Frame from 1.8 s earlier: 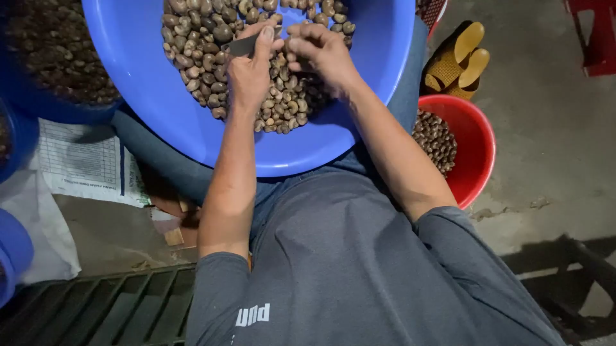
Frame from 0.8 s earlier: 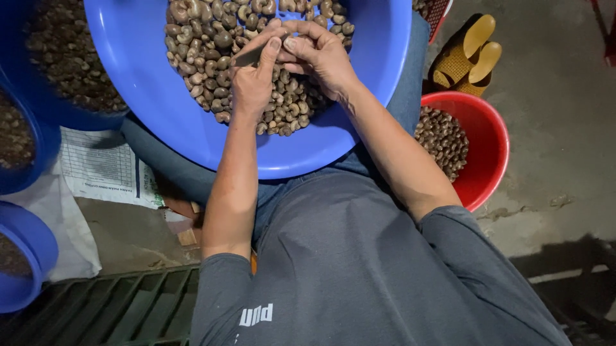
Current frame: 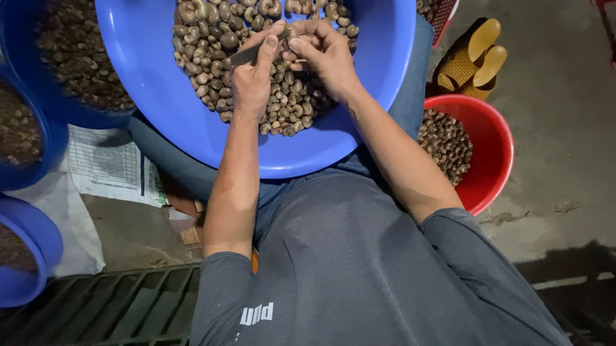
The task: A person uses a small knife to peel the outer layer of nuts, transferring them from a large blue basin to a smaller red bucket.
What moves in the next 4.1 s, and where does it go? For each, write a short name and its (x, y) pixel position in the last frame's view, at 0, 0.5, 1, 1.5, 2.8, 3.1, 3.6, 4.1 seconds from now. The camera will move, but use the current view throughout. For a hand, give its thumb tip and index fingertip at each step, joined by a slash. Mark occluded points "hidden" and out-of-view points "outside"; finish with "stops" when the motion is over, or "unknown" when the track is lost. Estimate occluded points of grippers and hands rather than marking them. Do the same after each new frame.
brown cashew nut: (288, 34) (289, 37) (288, 36) (290, 36) (288, 40) (289, 38) (415, 61) (467, 84)
left hand: (271, 42)/(277, 28) (277, 45)/(284, 34) (272, 39)/(278, 30) (276, 42)/(282, 33) (274, 39)/(280, 29) (274, 39)/(281, 29) (267, 40)/(268, 37) (267, 40)/(278, 51)
right hand: (294, 43)/(293, 27) (290, 50)/(293, 32) (292, 49)/(294, 28) (292, 45)/(291, 23) (289, 52)/(291, 26) (291, 50)/(295, 25) (404, 76)/(417, 43) (461, 89)/(464, 79)

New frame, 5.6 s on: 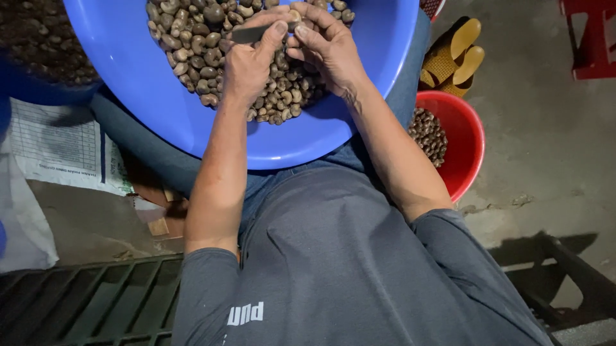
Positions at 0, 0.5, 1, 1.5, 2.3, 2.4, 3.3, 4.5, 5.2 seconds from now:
brown cashew nut: (294, 18) (294, 23) (292, 19) (293, 24) (298, 20) (298, 20) (432, 73) hidden hidden
left hand: (282, 26)/(289, 18) (282, 24)/(289, 15) (278, 22)/(285, 12) (283, 24)/(285, 14) (284, 24)/(291, 12) (287, 28)/(294, 18) (269, 20)/(273, 18) (271, 28)/(275, 19) (274, 25)/(282, 12)
right hand: (300, 31)/(296, 8) (299, 33)/(297, 8) (300, 29)/(297, 6) (298, 33)/(291, 16) (312, 24)/(299, 23) (314, 22)/(301, 20) (438, 78)/(434, 71) (322, 69)/(317, 46) (305, 22)/(296, 20)

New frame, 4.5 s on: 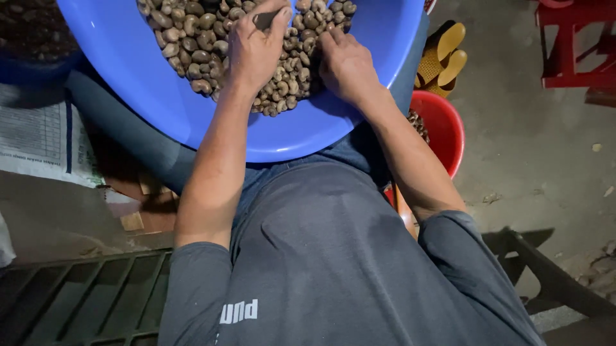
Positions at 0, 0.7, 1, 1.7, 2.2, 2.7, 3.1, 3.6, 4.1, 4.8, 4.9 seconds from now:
left hand: (285, 13)/(289, 4) (291, 10)/outside (296, 12)/(303, 5) (291, 7)/(296, 1) (292, 10)/outside (296, 13)/(300, 5) (289, 8)/outside (286, 11)/outside (299, 15)/(305, 4) (300, 17)/(307, 11) (296, 14)/(302, 6)
right hand: (327, 62)/(325, 38) (319, 11)/(308, 8) (313, 18)/(311, 14) (305, 24)/(305, 8) (307, 20)/(304, 11) (316, 18)/(307, 10) (306, 24)/(309, 18) (305, 28)/(308, 13) (310, 22)/(308, 0) (307, 27)/(306, 1) (307, 28)/(305, 0)

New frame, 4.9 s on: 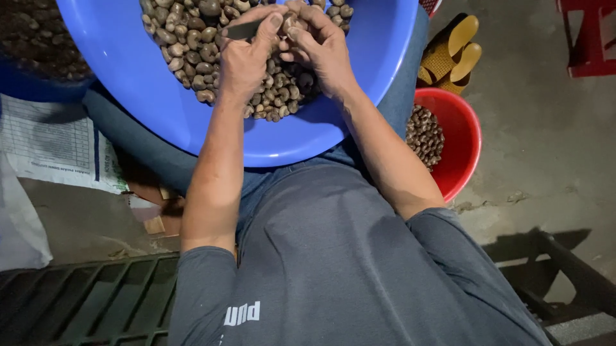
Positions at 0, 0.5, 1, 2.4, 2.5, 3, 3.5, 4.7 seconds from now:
small dark knife: (248, 30) (238, 20) (247, 21) (244, 28) (241, 28) (244, 31) (242, 30) (240, 25)
brown cashew nut: (292, 22) (427, 42) hidden hidden hidden hidden hidden hidden
left hand: (278, 19)/(285, 11) (259, 13)/(263, 10) (269, 13)/(270, 3) (265, 17)/(269, 10) (261, 16)/(264, 4) (271, 17)/(277, 6) (269, 15)/(272, 4) (264, 14)/(269, 2)
right hand: (294, 31)/(290, 4) (425, 51)/(434, 30) (445, 119)/(453, 110) (286, 48)/(278, 18) (280, 58)/(271, 27) (298, 7)/(281, 15) (290, 20)/(287, 12) (293, 19)/(291, 6)

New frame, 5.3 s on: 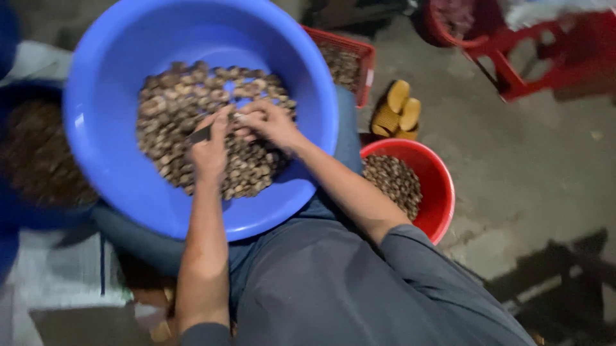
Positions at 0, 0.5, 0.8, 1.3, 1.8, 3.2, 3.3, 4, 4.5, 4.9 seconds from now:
right hand: (243, 118)/(242, 111) (245, 122)/(247, 105) (238, 122)/(246, 112) (242, 116)/(239, 119) (243, 118)/(239, 123) (364, 122)/(364, 112) (320, 114)/(311, 102) (241, 114)/(242, 109) (230, 115)/(229, 105) (236, 115)/(236, 109)

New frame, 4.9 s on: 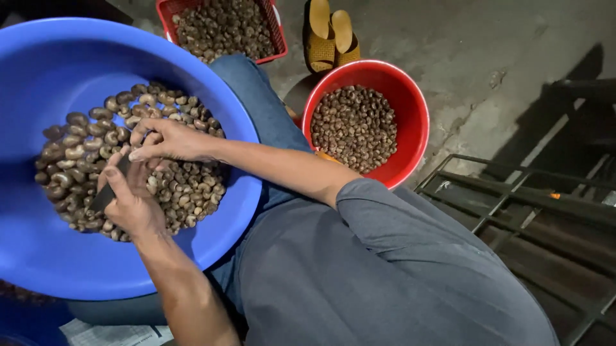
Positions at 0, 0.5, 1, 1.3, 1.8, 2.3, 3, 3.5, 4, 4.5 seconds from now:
small dark knife: (111, 187) (108, 189) (109, 184) (110, 187) (112, 188) (114, 185) (106, 190) (108, 194) (110, 193) (94, 203)
brown cashew nut: (133, 151) (129, 151) (128, 149) (127, 153) (132, 152) (135, 153) (278, 89) hidden hidden hidden
left hand: (108, 173)/(118, 156) (108, 169)/(121, 152) (104, 169)/(118, 150) (112, 167)/(119, 153) (112, 167)/(118, 152) (121, 165)/(126, 151) (116, 168)/(119, 157) (111, 176)/(114, 167) (121, 171)/(126, 162) (105, 177)/(108, 168)
right hand: (137, 156)/(136, 147) (136, 155)/(134, 145) (137, 149)/(125, 141) (135, 153)/(126, 144) (144, 155)/(129, 143) (145, 149)/(147, 157) (282, 89)/(276, 85) (335, 121)/(340, 127) (230, 59)/(220, 57) (140, 123)/(138, 120)

